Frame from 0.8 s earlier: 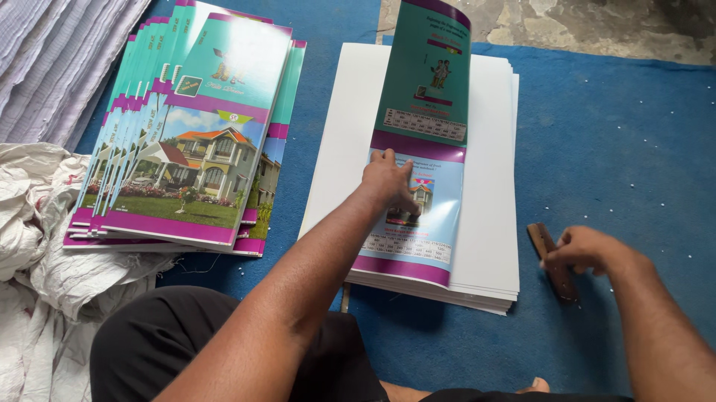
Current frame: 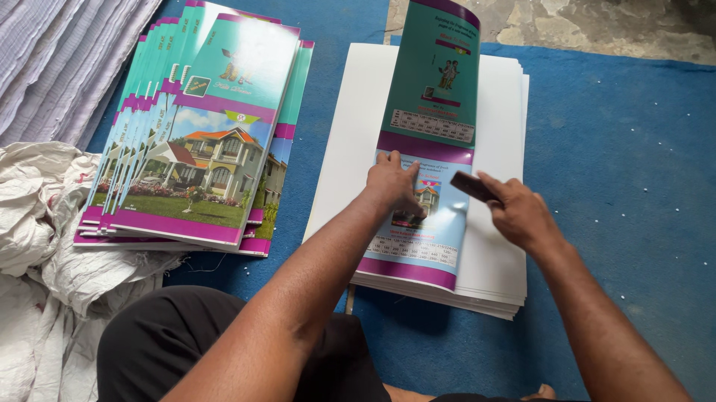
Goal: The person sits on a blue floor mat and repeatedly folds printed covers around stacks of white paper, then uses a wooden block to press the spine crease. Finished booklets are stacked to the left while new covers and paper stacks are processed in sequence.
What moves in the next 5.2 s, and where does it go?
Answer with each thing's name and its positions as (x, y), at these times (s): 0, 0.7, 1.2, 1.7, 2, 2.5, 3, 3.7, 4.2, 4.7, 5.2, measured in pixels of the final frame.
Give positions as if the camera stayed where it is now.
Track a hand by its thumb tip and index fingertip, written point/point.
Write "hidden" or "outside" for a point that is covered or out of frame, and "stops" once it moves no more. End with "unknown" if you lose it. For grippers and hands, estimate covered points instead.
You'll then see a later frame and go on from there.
dark wooden block: (479, 190) (463, 170) (462, 135) (462, 118) (464, 104) (468, 81) (473, 74) (465, 113) (462, 145) (460, 178) (455, 214)
right hand: (491, 203)/(482, 177) (476, 183)/(465, 162) (478, 149)/(465, 128) (477, 132)/(468, 109) (475, 120)/(471, 98) (474, 98)/(478, 75) (478, 92)/(483, 70) (471, 130)/(468, 108) (474, 156)/(464, 136) (471, 187)/(460, 168) (467, 224)/(453, 206)

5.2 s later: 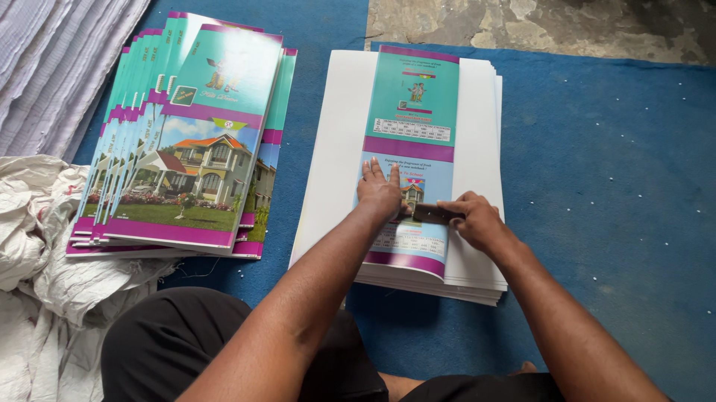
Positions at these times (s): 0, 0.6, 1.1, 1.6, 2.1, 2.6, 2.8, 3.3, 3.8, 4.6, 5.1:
teal and purple printed cover: (408, 152) (407, 154) (410, 156) (409, 156) (411, 160) (406, 153) (409, 149) (403, 115) (349, 126) (244, 130) (236, 142)
dark wooden block: (439, 214) (434, 254) (442, 287) (492, 255) (537, 255) (561, 278) stops
left hand: (411, 214)/(394, 162) (412, 215)/(394, 163) (408, 213)/(393, 185) (445, 240)/(418, 202) (444, 254)/(419, 204) (426, 226)/(421, 201) (420, 213)/(420, 187) (382, 192)/(379, 193) (312, 174)/(302, 109) (189, 170)/(179, 133) (178, 189)/(160, 166)
right hand: (450, 223)/(437, 207) (448, 260)/(429, 248) (462, 289)/(437, 281) (502, 265)/(490, 252) (549, 253)/(551, 248) (486, 237)/(500, 230) (487, 237)/(504, 230) (487, 239)/(505, 231) (488, 241)/(505, 235) (484, 238)/(502, 232) (481, 234)/(501, 230)

